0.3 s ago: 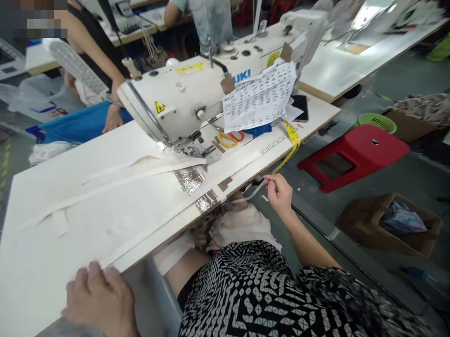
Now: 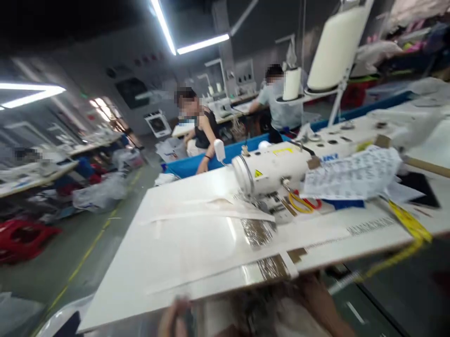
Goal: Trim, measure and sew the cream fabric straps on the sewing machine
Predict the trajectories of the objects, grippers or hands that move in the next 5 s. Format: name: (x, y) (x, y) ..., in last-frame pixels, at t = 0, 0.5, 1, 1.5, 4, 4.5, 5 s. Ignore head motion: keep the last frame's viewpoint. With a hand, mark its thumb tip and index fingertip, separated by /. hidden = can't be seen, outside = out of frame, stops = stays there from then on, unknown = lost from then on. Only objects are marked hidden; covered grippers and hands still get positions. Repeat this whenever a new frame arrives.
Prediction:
yellow and white measuring tape: (390, 257) (394, 262) (398, 268) (392, 263) (341, 270) (387, 260) (393, 258)

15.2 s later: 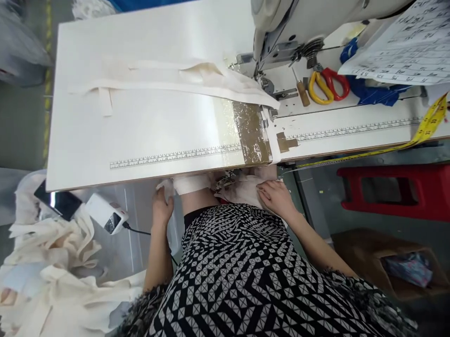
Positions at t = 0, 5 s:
cream fabric strap: (167, 188) (197, 151)
right hand: (258, 189)/(255, 186) (247, 149)/(252, 136)

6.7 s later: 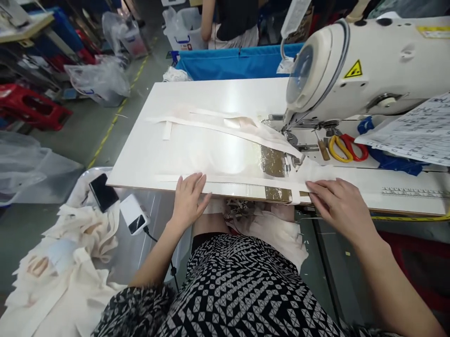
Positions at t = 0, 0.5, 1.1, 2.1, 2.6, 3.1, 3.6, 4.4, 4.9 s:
cream fabric strap: (253, 181) (246, 166) (240, 188) (238, 200) (248, 200) (256, 203) (255, 189) (253, 199) (241, 192)
left hand: (208, 192)/(208, 176) (209, 190)/(207, 196) (239, 182)/(234, 186) (246, 186)/(244, 193) (250, 190)/(246, 193) (258, 191)/(254, 193) (231, 188)/(233, 187) (212, 183)/(210, 184) (208, 173)/(210, 175)

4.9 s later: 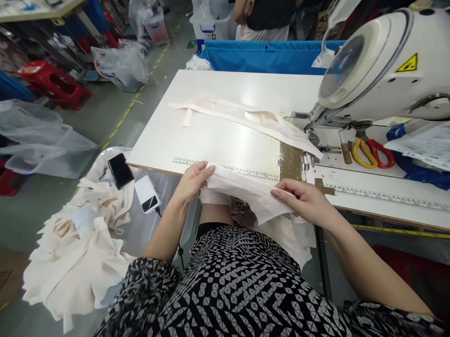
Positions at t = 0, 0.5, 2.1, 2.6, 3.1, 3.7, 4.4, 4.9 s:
cream fabric strap: (246, 190) (248, 189) (223, 196) (242, 178) (227, 190) (232, 199) (229, 204) (228, 205)
red and yellow scissors: (371, 152) (371, 152) hidden hidden (298, 182) (272, 185) (263, 190) (266, 192)
left hand: (215, 168)/(217, 170) (219, 162)/(213, 164) (215, 178)/(215, 180) (247, 164)/(243, 164) (234, 175)/(232, 177) (237, 186)/(237, 187) (238, 192)/(234, 195) (239, 194)/(232, 197)

